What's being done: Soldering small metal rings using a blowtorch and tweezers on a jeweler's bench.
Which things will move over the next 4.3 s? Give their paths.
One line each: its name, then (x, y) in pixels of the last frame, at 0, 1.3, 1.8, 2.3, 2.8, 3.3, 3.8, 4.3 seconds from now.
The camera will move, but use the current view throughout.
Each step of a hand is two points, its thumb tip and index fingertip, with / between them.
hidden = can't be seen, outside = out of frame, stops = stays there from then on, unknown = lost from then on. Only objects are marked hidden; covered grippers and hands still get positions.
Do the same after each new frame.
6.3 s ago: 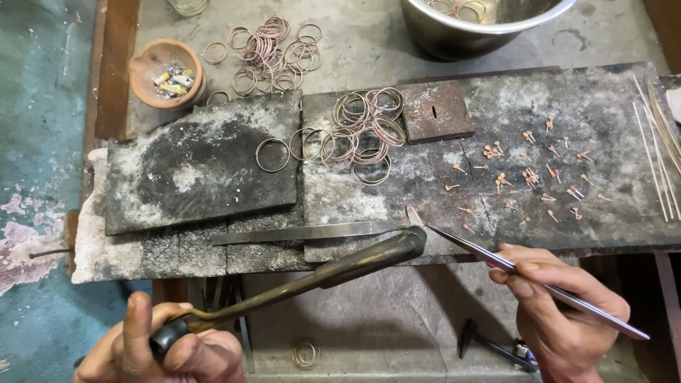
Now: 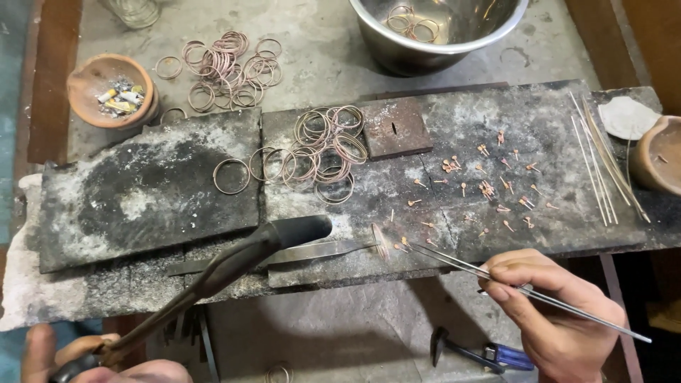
brass blowtorch: (197, 290) (196, 292) (202, 293) (251, 298) (230, 292) (210, 292) (207, 288) (208, 297)
long shiny steel tweezers: (530, 293) (526, 294) (517, 295) (503, 307) (509, 306) (511, 299) (510, 290) (508, 281)
left hand: (79, 361)/(27, 341) (98, 348)/(48, 345) outside/(85, 359) outside/(127, 359) (134, 377)/(102, 355) (99, 365)/(30, 336) (99, 373)/(57, 337) outside/(35, 334)
right hand: (489, 288)/(499, 278) (494, 283)/(497, 272) (484, 284)/(492, 276) (475, 287)/(484, 286) (476, 287)/(487, 282) (479, 284)/(487, 281) (484, 292)/(492, 282) (476, 278)/(481, 269)

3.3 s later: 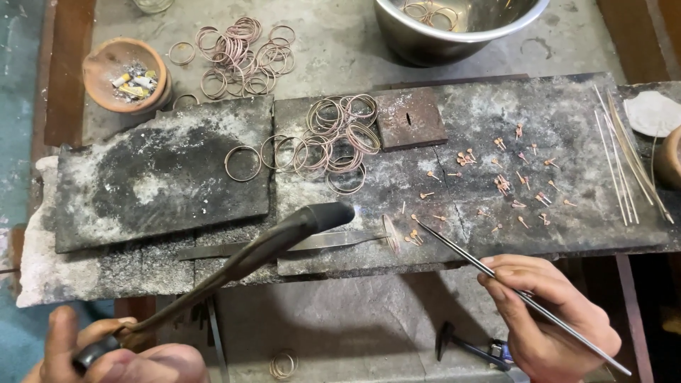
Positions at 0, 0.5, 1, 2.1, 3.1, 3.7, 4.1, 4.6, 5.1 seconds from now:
brass blowtorch: (218, 279) (215, 275) (216, 284) (217, 280) (217, 282) (270, 307) stops
long shiny steel tweezers: (522, 297) (522, 288) (520, 279) (475, 313) (522, 306) (518, 288) (508, 304) (508, 300) (503, 294)
left hand: (110, 345)/(43, 315) (109, 354)/(70, 316) (75, 368)/(48, 313) (75, 372)/(47, 315) (78, 373)/(47, 316) outside/(107, 324) (143, 379)/(133, 333) (129, 361)/(90, 322) (125, 369)/(93, 322)
right hand: (489, 281)/(498, 278) (494, 289)/(504, 279) (487, 274)/(493, 266) (471, 306)/(467, 292) (498, 292)/(504, 289) (500, 286)/(509, 276) (497, 302)/(502, 289) (486, 294)/(496, 282) (484, 293)/(494, 278)

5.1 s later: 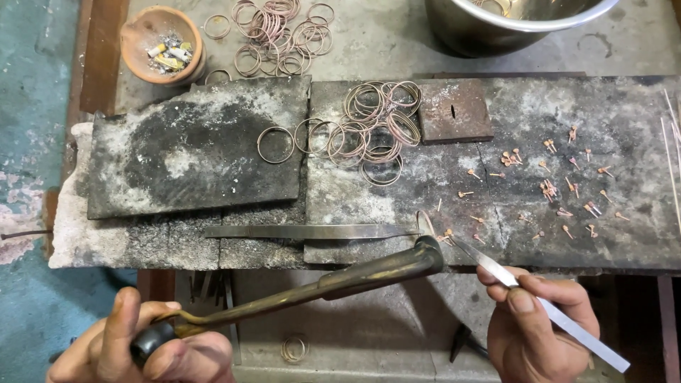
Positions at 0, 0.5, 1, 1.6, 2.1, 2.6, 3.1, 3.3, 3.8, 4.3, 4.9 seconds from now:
left hand: (155, 340)/(126, 290) (166, 341)/(136, 294) (165, 350)/(156, 321) (168, 356)/(167, 336) (171, 355)/(168, 337) (173, 352)/(167, 337) (182, 336)/(162, 335) (185, 322)/(121, 295) (185, 326)/(128, 305) (181, 323)/(119, 292) (178, 336)/(133, 315)

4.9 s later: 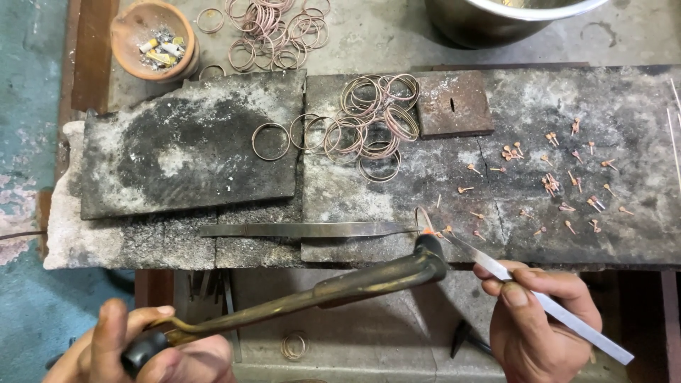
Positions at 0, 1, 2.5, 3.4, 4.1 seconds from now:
brass blowtorch: (298, 301) (277, 288) (308, 303) stops
left hand: (173, 338)/(124, 318) (144, 351)/(110, 307) (159, 327)/(166, 310) (186, 349)/(128, 297) (183, 348)/(133, 295)

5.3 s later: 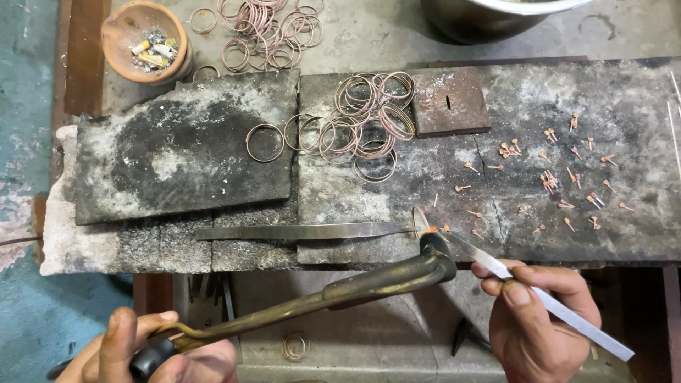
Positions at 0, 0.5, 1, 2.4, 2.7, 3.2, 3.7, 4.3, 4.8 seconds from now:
brass blowtorch: (305, 304) (303, 302) (287, 297) (303, 306) (308, 303) stops
left hand: (197, 344)/(129, 315) (188, 350)/(120, 306) (163, 358)/(108, 308) (167, 358)/(97, 312) (195, 345)/(115, 306) (175, 359)/(112, 307) (184, 358)/(114, 304) (185, 350)/(113, 305) (173, 367)/(113, 310)
right hand: (513, 292)/(525, 276) (513, 291)/(524, 275) (514, 291)/(525, 274) (523, 282)/(530, 264) stops

